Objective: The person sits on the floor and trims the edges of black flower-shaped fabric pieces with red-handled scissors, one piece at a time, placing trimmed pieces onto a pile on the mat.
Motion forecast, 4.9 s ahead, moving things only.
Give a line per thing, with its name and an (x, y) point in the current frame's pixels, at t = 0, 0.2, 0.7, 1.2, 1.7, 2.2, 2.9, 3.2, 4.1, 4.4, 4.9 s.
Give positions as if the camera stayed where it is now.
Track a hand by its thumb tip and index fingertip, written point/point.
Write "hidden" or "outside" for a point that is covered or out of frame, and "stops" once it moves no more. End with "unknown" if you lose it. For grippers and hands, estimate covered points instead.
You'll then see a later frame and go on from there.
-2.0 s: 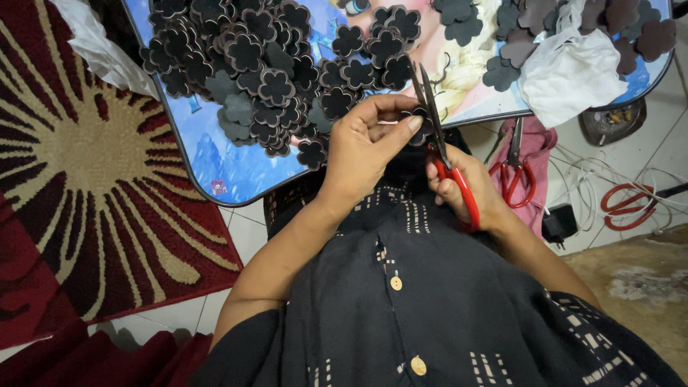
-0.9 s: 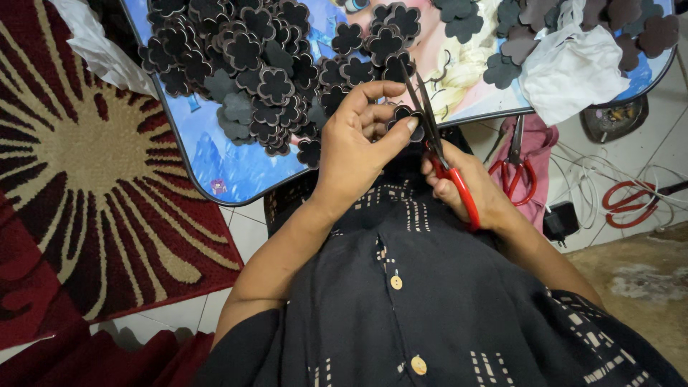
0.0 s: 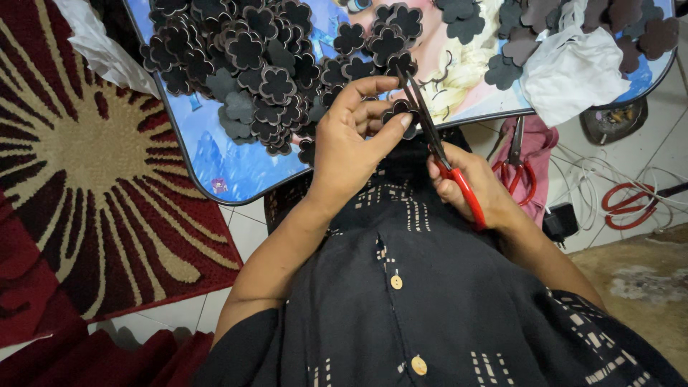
black fabric flower: (403, 119) (399, 117) (394, 114) (389, 113) (386, 110) (399, 114) (416, 125) (417, 126) (412, 126) (407, 125) (401, 121)
left hand: (406, 120)/(394, 83) (403, 119)/(390, 81) (397, 115)/(384, 80) (392, 111)/(378, 78) (389, 109)/(372, 77) (396, 113)/(388, 88) (415, 127)/(410, 108) (418, 128)/(412, 108) (412, 128)/(408, 105) (408, 126)/(403, 101) (403, 123)/(395, 97)
right hand: (437, 186)/(438, 177) (438, 187)/(438, 179) (436, 187)/(440, 182) (435, 189)/(443, 184) (430, 189)/(444, 185) (436, 185)/(421, 173) (441, 182)/(423, 165) (442, 184)/(422, 163) (438, 183)/(433, 173) (437, 183)/(436, 176) (438, 184)/(439, 179)

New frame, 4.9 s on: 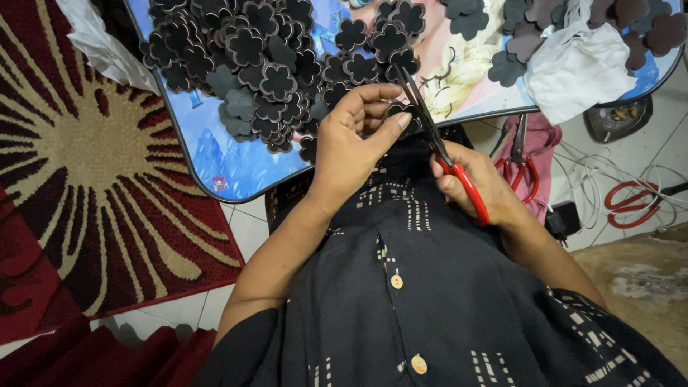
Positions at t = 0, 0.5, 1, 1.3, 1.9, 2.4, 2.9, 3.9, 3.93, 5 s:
right hand: (440, 182)/(440, 177) (443, 183)/(427, 164) (441, 183)/(427, 162) (440, 180)/(431, 166) (438, 180)/(434, 170) (437, 184)/(435, 170) (439, 182)/(435, 173) (439, 184)/(441, 178) (439, 184)/(441, 178) (435, 185)/(431, 169)

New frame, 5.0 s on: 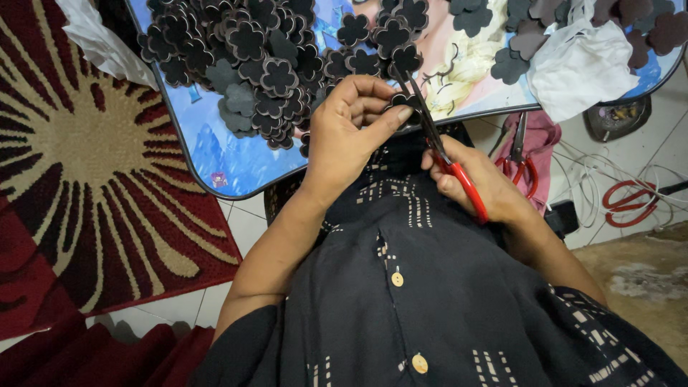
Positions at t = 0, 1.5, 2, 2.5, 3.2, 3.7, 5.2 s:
black fabric flower: (405, 110) (412, 117) (423, 120) (427, 121) (426, 120) (420, 121) (410, 118)
left hand: (404, 112)/(390, 90) (411, 118)/(405, 99) (422, 122)/(418, 110) (424, 122)/(422, 111) (425, 120)/(425, 106) (419, 120)/(418, 105) (409, 118)/(408, 100)
right hand: (436, 183)/(431, 167) (437, 181)/(425, 164) (441, 176)/(421, 157) (446, 180)/(418, 148) (446, 177)/(426, 159) (444, 180)/(428, 161) (443, 181)/(443, 175)

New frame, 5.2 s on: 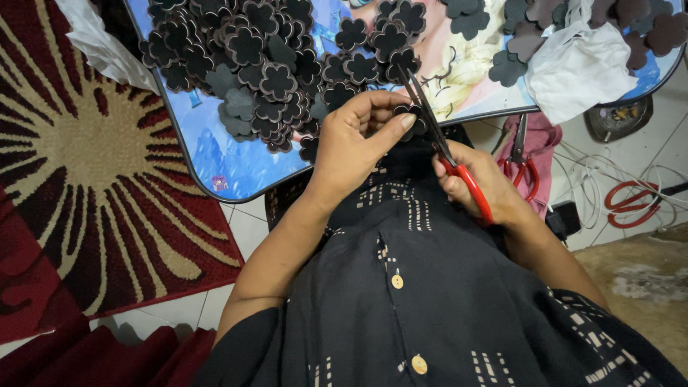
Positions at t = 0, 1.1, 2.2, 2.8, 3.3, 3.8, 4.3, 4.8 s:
left hand: (408, 121)/(407, 102) (404, 116)/(392, 71) (407, 115)/(395, 99) (407, 114)/(395, 97) (400, 117)/(406, 86) (399, 108)/(406, 87) (410, 108)/(403, 84) (415, 118)/(404, 82)
right hand: (442, 183)/(443, 177) (443, 184)/(430, 164) (436, 183)/(434, 168) (437, 181)/(438, 174) (440, 178)/(431, 164) (434, 180)/(427, 162) (442, 181)/(429, 157) (444, 187)/(428, 156)

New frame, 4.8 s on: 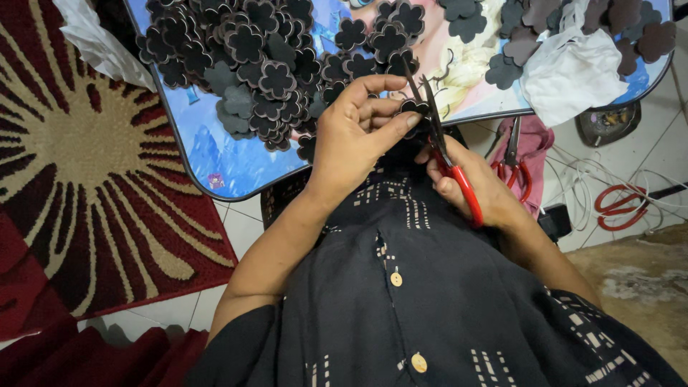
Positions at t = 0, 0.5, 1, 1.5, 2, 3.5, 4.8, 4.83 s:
black fabric flower: (414, 117) (411, 116) (412, 114) (412, 112) (411, 112) (427, 122) (414, 128) (414, 127)
left hand: (412, 119)/(401, 84) (408, 119)/(402, 100) (408, 116)/(404, 96) (403, 111)/(403, 96) (403, 112)/(401, 94) (422, 124)/(423, 109) (411, 127)/(413, 108) (411, 127)/(412, 108)
right hand: (441, 187)/(424, 157) (438, 188)/(430, 167) (434, 189)/(430, 168) (434, 188)/(432, 171) (431, 186)/(434, 173) (444, 180)/(425, 159) (443, 185)/(435, 174) (442, 185)/(435, 174)

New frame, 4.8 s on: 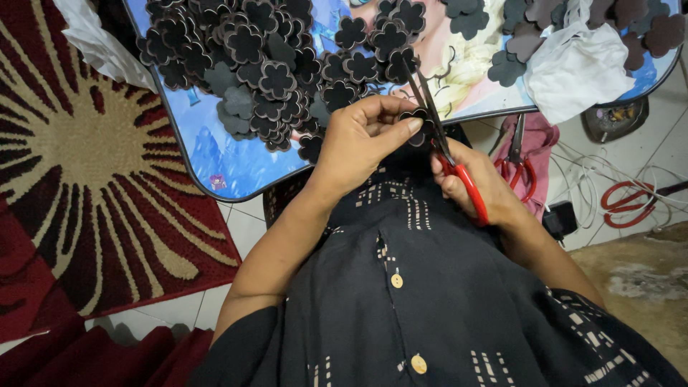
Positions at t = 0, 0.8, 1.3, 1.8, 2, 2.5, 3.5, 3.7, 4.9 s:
red-handled scissors: (445, 149) (461, 145) (469, 130) (464, 132) (447, 147) (450, 149) (439, 163) (436, 161) (471, 134)
black fabric flower: (416, 126) (411, 123) (413, 70) hidden hidden hidden hidden hidden hidden
left hand: (413, 126)/(414, 106) (409, 126)/(409, 99) (415, 73)/(399, 27) outside outside (367, 104)/(327, 39) (366, 157)/(364, 141) (369, 158)/(368, 143) (430, 91)/(434, 60)
right hand: (444, 184)/(438, 172) (453, 175)/(456, 166) (464, 157)/(455, 157) (460, 163)/(454, 161) (444, 177)/(454, 169) (443, 179)/(451, 168) (435, 195)/(455, 163) (436, 195)/(458, 166) (462, 165)/(441, 142)

